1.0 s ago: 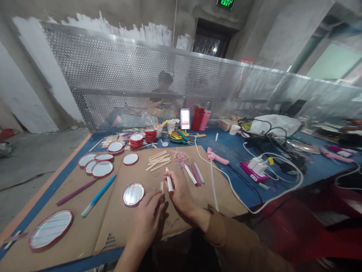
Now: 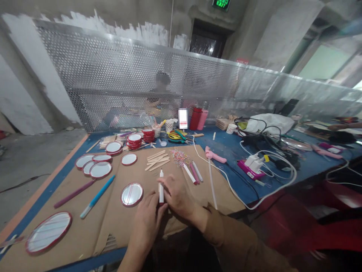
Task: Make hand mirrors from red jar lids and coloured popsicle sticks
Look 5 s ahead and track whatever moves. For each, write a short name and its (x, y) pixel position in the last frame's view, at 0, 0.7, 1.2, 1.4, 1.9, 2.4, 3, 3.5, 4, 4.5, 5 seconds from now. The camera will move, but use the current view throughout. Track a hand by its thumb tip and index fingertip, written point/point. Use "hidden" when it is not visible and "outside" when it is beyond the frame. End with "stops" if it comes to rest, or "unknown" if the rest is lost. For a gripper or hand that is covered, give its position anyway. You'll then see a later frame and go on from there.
white marker with dark red end: (161, 188) (164, 187) (165, 189) (166, 189) (169, 189) (169, 189) (168, 191) (168, 191) (171, 191) (172, 191) (164, 188)
white cable: (249, 209) (249, 209) (268, 199) (269, 199) (269, 193) (261, 200) (252, 208) (255, 204) (253, 209) (268, 194) (268, 194)
right hand: (165, 187)/(155, 181) (209, 164)/(210, 166) (221, 163)/(220, 163) (223, 164)/(222, 163) (217, 158)/(219, 160) unknown

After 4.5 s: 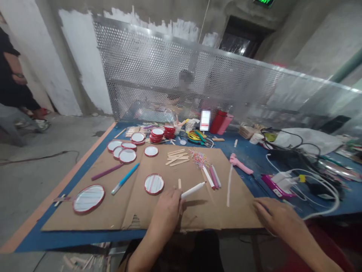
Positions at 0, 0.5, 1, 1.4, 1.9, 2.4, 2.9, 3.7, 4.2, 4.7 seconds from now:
white marker with dark red end: (193, 190) (185, 185) (188, 175) (186, 176) (188, 179) (190, 186) (214, 169) (203, 182) (204, 180) (211, 190)
wooden popsicle stick: (180, 185) (180, 185) (181, 196) (182, 187) (182, 187) (183, 187) (183, 180) (178, 177) (186, 184) (182, 180)
left hand: (179, 198)/(183, 193) (181, 200)/(180, 199) (185, 205)/(180, 194) (179, 190)/(178, 190) (179, 190)/(176, 189) (181, 193)/(177, 191) (177, 184)/(177, 192) (177, 180)/(175, 187) (186, 189)/(186, 198) (182, 184)/(181, 193)
right hand: (253, 202)/(250, 203) (188, 187)/(182, 180) (182, 173)/(179, 171) (182, 176)/(178, 171) (185, 181)/(179, 180) (188, 186)/(182, 186) (206, 165)/(200, 161) (191, 171)/(190, 168) (186, 171)/(189, 168) (200, 177)/(194, 173)

